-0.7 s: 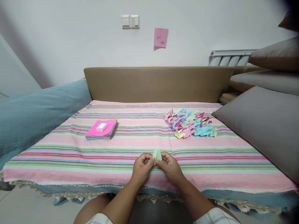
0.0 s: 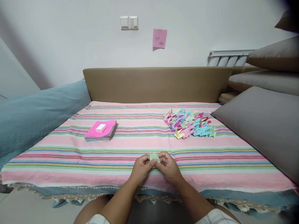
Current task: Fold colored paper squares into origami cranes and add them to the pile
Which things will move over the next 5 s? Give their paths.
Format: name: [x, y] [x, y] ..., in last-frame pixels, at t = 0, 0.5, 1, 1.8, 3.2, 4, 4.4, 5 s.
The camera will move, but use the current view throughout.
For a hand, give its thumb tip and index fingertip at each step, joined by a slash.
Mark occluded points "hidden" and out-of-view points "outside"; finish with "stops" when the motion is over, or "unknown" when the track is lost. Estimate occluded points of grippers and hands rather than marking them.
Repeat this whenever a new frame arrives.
light green origami crane: [155, 158] [155, 160] [158, 164] [156, 161] [156, 167] [155, 168] [155, 165] [153, 162]
left hand: [157, 161]/[155, 161] [157, 160]/[153, 165] [159, 164]/[156, 168] [157, 161]/[154, 167] [159, 166]/[163, 168] [159, 168]/[158, 173] [159, 165]/[159, 167] [157, 161]/[155, 165]
right hand: [154, 162]/[158, 159] [159, 159]/[159, 159] [160, 158]/[160, 163] [151, 168]/[154, 174] [159, 162]/[158, 159] [158, 165]/[157, 158] [160, 162]/[158, 164] [159, 162]/[157, 161]

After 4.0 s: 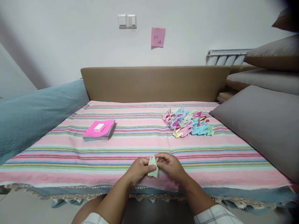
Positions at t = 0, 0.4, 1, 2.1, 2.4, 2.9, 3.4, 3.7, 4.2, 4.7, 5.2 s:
light green origami crane: [153, 167] [153, 164] [151, 161] [149, 159] [149, 161] [147, 158] [151, 154] [152, 153] [154, 156] [151, 157] [154, 155]
left hand: [157, 167]/[156, 172] [157, 165]/[157, 166] [155, 160]/[154, 164] [153, 159]/[152, 160] [154, 161]/[153, 161] [151, 158]/[150, 157] [152, 159]/[150, 151] [153, 159]/[147, 154] [153, 160]/[151, 156] [150, 157]/[152, 160] [152, 160]/[154, 157]
right hand: [156, 164]/[155, 157] [158, 161]/[156, 163] [158, 161]/[155, 160] [154, 161]/[153, 161] [154, 161]/[155, 162] [150, 164]/[150, 164] [153, 160]/[155, 161] [155, 159]/[156, 161] [155, 159]/[155, 157] [156, 160]/[153, 160] [157, 157]/[153, 157]

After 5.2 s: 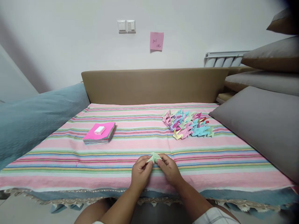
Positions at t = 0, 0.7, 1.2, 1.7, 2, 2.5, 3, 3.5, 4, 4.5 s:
left hand: [153, 162]/[155, 160] [153, 161]/[151, 161] [154, 159]/[154, 159] [153, 158]/[157, 159] [153, 158]/[154, 158] [153, 157]/[155, 157] [150, 156]/[154, 155] [150, 153]/[156, 154] [149, 152]/[156, 158] [145, 152]/[149, 151]
right hand: [158, 159]/[154, 159] [158, 156]/[154, 156] [158, 157]/[154, 157] [157, 156]/[155, 160] [157, 155]/[157, 165] [156, 155]/[156, 165] [156, 155]/[156, 165] [158, 153]/[155, 161] [158, 153]/[157, 164] [161, 150]/[159, 156]

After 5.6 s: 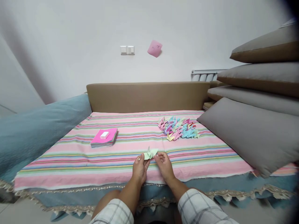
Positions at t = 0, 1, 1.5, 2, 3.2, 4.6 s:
light green origami crane: [150, 154] [204, 121] [198, 128] [198, 132] stops
right hand: [155, 155]/[158, 155] [208, 124]/[207, 124] [200, 129]/[199, 130] [205, 125]/[204, 126] [165, 153]/[164, 154] [165, 152]/[164, 153]

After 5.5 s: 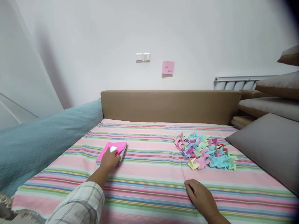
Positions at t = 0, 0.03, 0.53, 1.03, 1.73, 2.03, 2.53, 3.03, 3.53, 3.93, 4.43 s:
bright pink paper square: [114, 150] [114, 149] [114, 131] [130, 149] [163, 186] [169, 194] [170, 190] [171, 185] stops
left hand: [118, 155]/[117, 151] [118, 155]/[117, 151] [109, 133]/[111, 134] unknown
right hand: [187, 185]/[184, 186] [187, 185]/[184, 186] [188, 185]/[185, 186] [188, 184]/[185, 185] [191, 196]/[186, 182] [184, 208]/[177, 193] [187, 198]/[183, 193] [186, 188]/[187, 193] [185, 188]/[188, 195] stops

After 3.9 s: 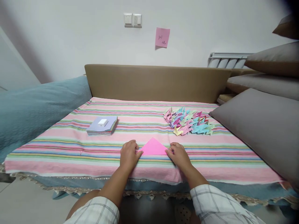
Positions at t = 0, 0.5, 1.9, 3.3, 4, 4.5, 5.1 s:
bright pink paper square: [153, 148] [154, 148] [154, 147] [154, 147] [152, 148] [154, 147] [149, 141]
left hand: [141, 151]/[139, 150] [155, 162]/[158, 154] [156, 163]/[157, 154] [156, 163]/[158, 154] [133, 157]/[134, 155] [140, 155]/[138, 155] [144, 149]/[140, 146]
right hand: [167, 150]/[170, 154] [167, 150]/[170, 154] [162, 158]/[157, 155] [165, 160]/[157, 155] [165, 159]/[158, 156] [165, 153]/[164, 147] [163, 150]/[162, 151]

